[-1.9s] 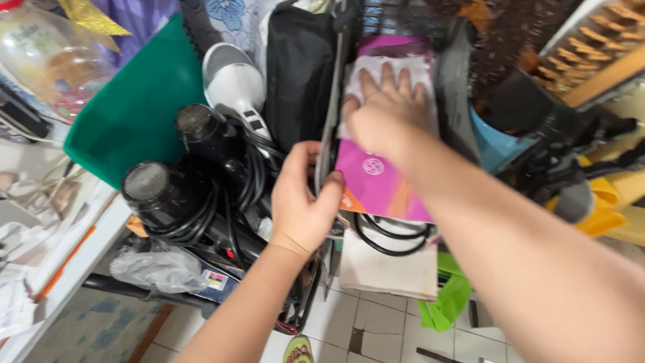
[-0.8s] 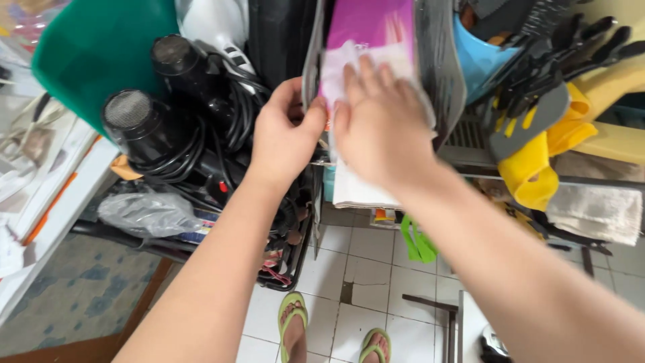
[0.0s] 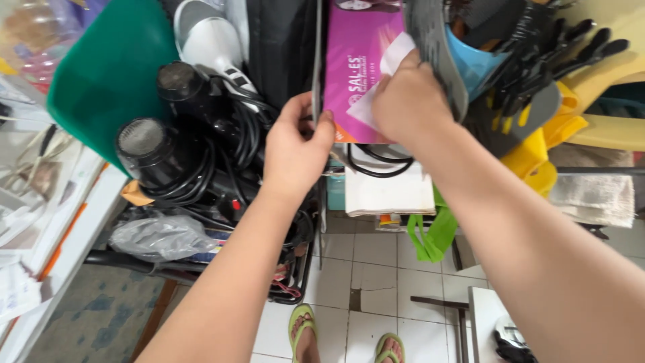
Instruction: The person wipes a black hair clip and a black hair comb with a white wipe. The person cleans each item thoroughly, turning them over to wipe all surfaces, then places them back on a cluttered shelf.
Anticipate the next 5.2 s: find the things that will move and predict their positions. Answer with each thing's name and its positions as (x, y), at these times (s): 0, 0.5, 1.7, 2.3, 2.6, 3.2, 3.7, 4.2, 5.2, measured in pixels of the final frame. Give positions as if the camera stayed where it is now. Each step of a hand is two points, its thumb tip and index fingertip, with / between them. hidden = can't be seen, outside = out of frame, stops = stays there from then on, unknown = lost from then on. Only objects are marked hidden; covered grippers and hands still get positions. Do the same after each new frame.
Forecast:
white wipe: (383, 79) (412, 171) (356, 19) (341, 35) (330, 32) (325, 13) (306, 26) (311, 38) (352, 93)
left hand: (331, 115)/(321, 98) (337, 109)/(328, 101) (327, 74)/(339, 56) (333, 72)/(332, 62) (330, 57)/(325, 64) (302, 48)/(312, 94) (291, 61)/(316, 71) (305, 59)/(317, 60) (322, 46)/(344, 69)
right hand: (386, 79)/(424, 49) (426, 142)/(435, 140) (335, 14)/(339, 44) outside outside/(302, 23) outside (303, 45)/(304, 21) (305, 59)/(304, 51) (368, 100)/(361, 87)

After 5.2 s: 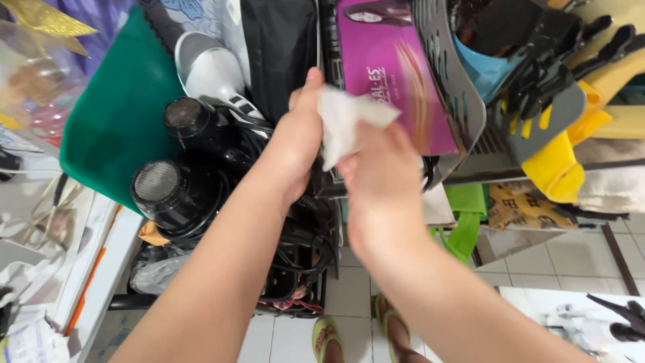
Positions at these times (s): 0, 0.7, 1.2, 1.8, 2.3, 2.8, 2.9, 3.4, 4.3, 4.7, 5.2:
white wipe: (348, 119) (397, 70) (370, 100) (373, 106) (379, 100) (454, 67) (481, 57) (424, 75) (406, 43) (431, 63) (449, 58)
black wide-tooth comb: hidden hidden hidden (334, 162) (324, 161) (388, 58) (401, 53) (369, 101) (391, 125) (368, 126) (390, 134)
left hand: (311, 73)/(336, 89) (349, 148)/(342, 123) (345, 161)/(333, 169) (340, 155)/(325, 169) (283, 145)/(280, 154) (330, 55)/(350, 49) (342, 53)/(362, 45) (311, 69)/(377, 53) (330, 112)/(396, 76) (286, 133)/(359, 86) (320, 125)/(387, 108)
right hand: (365, 125)/(356, 111) (416, 69)/(407, 52) (381, 91)/(367, 82) (385, 101)/(374, 90) (395, 90)/(369, 80) (515, 12)/(466, 15) outside/(498, 1) (395, 143)/(366, 78) (430, 48)/(397, 21) (459, 16)/(409, 25) (426, 79)/(404, 71)

